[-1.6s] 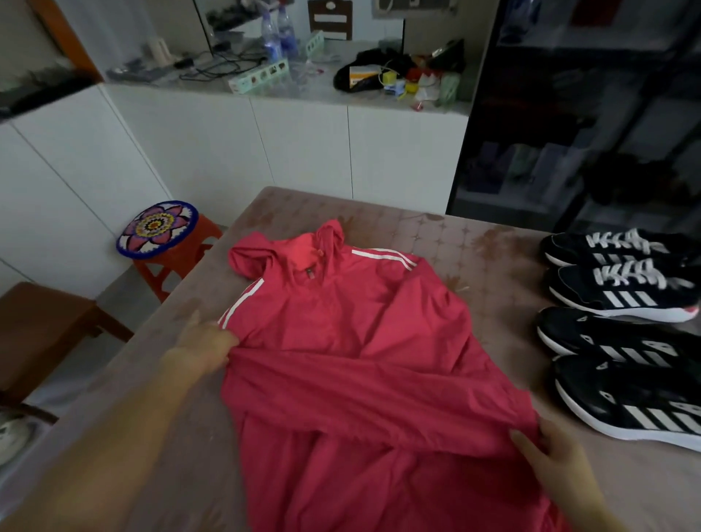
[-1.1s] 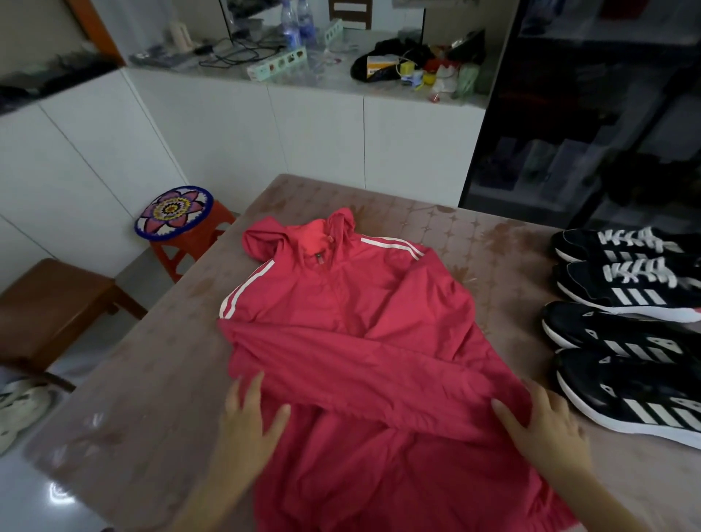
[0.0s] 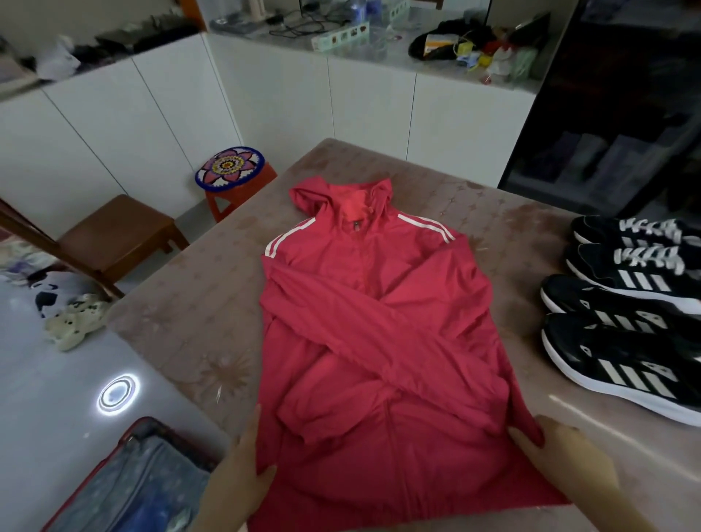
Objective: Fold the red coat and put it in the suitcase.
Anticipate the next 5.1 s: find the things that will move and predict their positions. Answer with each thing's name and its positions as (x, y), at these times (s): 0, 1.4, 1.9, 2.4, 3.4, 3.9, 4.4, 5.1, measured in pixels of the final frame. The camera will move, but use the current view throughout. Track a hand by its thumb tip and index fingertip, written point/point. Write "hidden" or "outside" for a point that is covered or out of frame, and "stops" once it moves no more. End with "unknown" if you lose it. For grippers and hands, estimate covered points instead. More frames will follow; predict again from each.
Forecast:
red hooded jacket: (378, 356) (369, 296) (373, 307) (371, 304) (373, 283) (379, 315) (382, 300) (383, 322)
left hand: (279, 469)/(258, 400) (318, 182)/(319, 175) (304, 202)/(304, 198) (311, 189)/(315, 182) (314, 224)/(313, 235) (323, 256)/(311, 245) (328, 207)/(320, 203) (318, 294)/(306, 285)
right hand: (507, 425)/(534, 442) (381, 178)/(380, 174) (416, 186)/(412, 190) (377, 202)/(382, 200) (419, 213)/(423, 230) (405, 249)/(416, 235) (438, 210)/(439, 208) (476, 288)/(472, 273)

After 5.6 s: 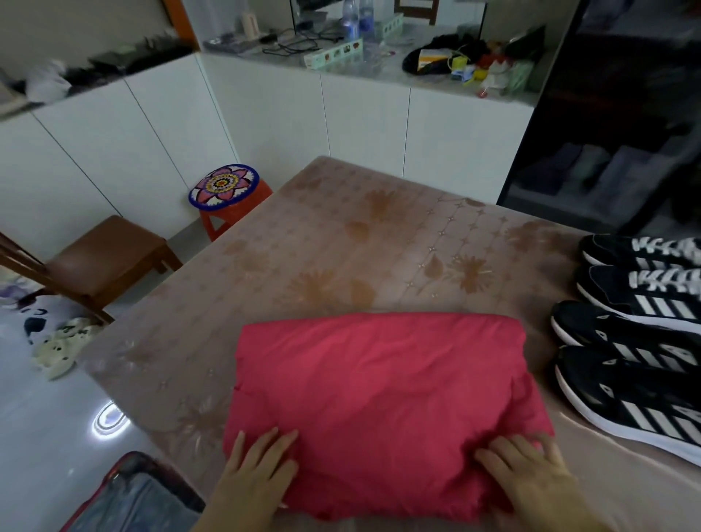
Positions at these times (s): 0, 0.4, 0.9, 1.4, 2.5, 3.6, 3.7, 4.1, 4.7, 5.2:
red hooded jacket: (383, 411) (382, 411) (384, 409) (382, 398) (388, 409) (469, 411) (467, 409) (462, 401) (466, 413) (468, 411)
left hand: (288, 501)/(293, 475) (388, 472)/(369, 403) (379, 424)/(366, 386) (367, 362)/(352, 323) (274, 398)/(244, 389) (493, 383)/(482, 358) (517, 437)/(494, 381) (534, 471)/(496, 396) (484, 374)/(485, 335) (458, 385)/(450, 347)
right hand: (491, 501)/(478, 453) (396, 499)/(399, 415) (388, 466)/(398, 410) (374, 376)/(389, 339) (358, 445)/(368, 406) (497, 356)/(505, 359) (498, 355)/(510, 352) (502, 393)/(503, 354) (473, 432)/(487, 401) (486, 437)/(496, 383)

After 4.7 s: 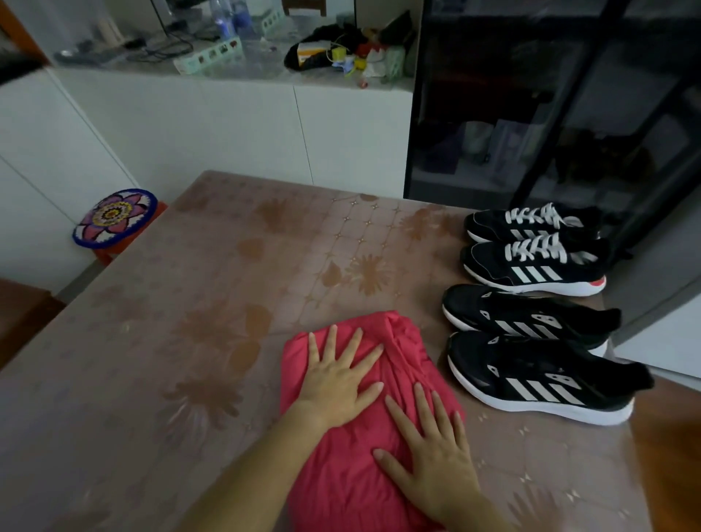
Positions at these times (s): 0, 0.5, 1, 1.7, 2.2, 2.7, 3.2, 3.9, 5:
red hooded jacket: (370, 428) (366, 429) (364, 424) (364, 425) (315, 477) (305, 477) (325, 521) outside outside
left hand: (383, 381)/(381, 339) (355, 402)/(347, 361) outside/(340, 451) (323, 426)/(279, 402) (259, 457)/(247, 438) (269, 458)/(246, 420) outside outside (312, 524)/(306, 467)
right hand: (376, 448)/(393, 407) (381, 456)/(390, 392) outside/(388, 464) (404, 411)/(416, 374) (348, 497)/(375, 439) (302, 522)/(320, 477) outside outside (484, 500)/(512, 483)

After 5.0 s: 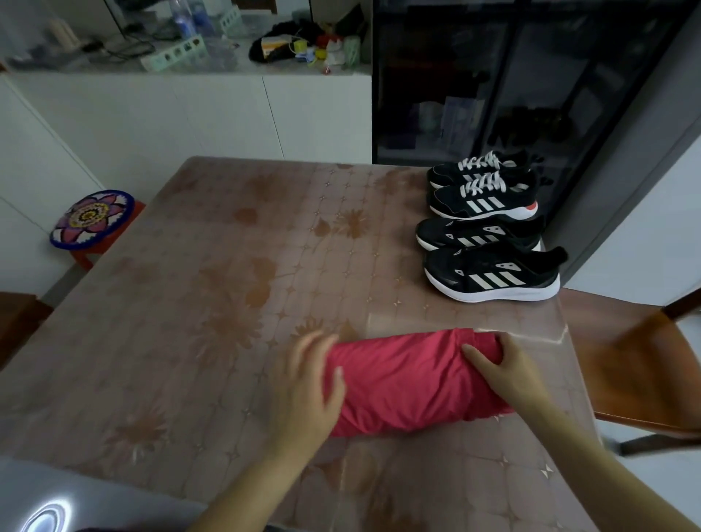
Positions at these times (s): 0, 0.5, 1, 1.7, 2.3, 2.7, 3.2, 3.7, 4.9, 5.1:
red hooded jacket: (414, 381) (400, 392) (401, 393) (369, 402) outside outside outside outside outside outside
left hand: (341, 364)/(330, 333) (374, 400)/(367, 361) (373, 395)/(364, 355) (279, 382)/(282, 394) outside outside outside outside outside outside
right hand: (459, 347)/(479, 339) (416, 383)/(426, 359) (419, 377)/(430, 348) (407, 359)/(421, 354) outside outside outside outside outside outside

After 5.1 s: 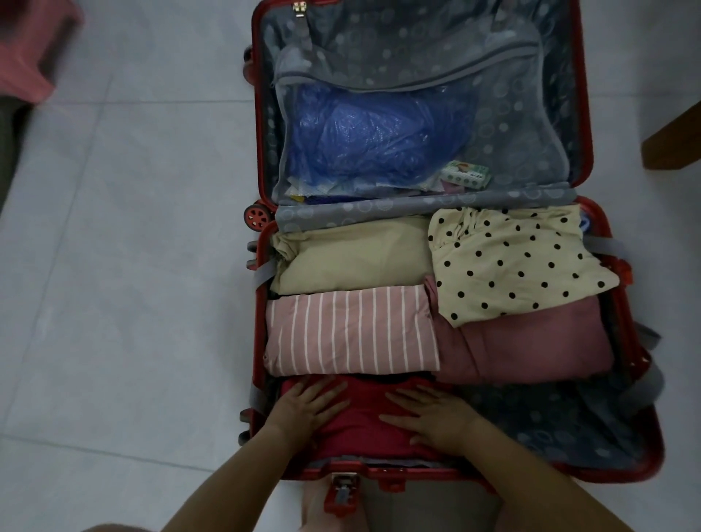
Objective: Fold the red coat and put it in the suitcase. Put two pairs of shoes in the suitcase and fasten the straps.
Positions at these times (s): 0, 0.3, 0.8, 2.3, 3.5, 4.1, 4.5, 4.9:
red hooded jacket: (367, 419) (372, 421) (451, 428) stops
left hand: (324, 438)/(351, 394) (334, 425)/(355, 391) (414, 333)/(409, 293) unknown
right hand: (402, 439)/(379, 411) (423, 446)/(391, 405) (585, 345)/(600, 251) unknown

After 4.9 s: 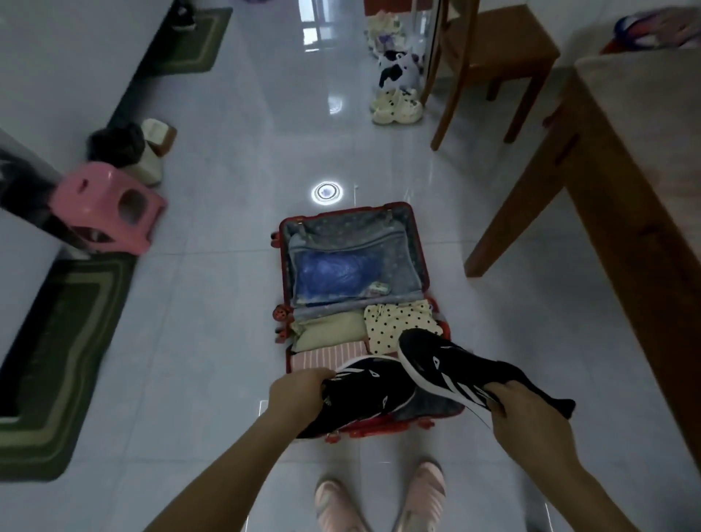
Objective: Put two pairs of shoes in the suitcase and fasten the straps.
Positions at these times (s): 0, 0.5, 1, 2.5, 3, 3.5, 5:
black sneaker with white stripes: (353, 393) (345, 403) (340, 411) stops
black sneaker with white stripes: (476, 375) (405, 365) (376, 375) (334, 378) (332, 376) (333, 377) (334, 382)
left hand: (325, 379)/(339, 366) (327, 392)/(338, 384) (323, 398)/(332, 391) (312, 376)/(304, 374) (335, 397)/(326, 363) (335, 398)/(324, 369) (326, 390)/(315, 364)
right hand: (497, 412)/(487, 404) (423, 384)/(414, 377) (392, 391)/(384, 384) (343, 370)/(348, 359) (344, 372)/(352, 361) (344, 372)/(351, 363) (360, 373)/(365, 374)

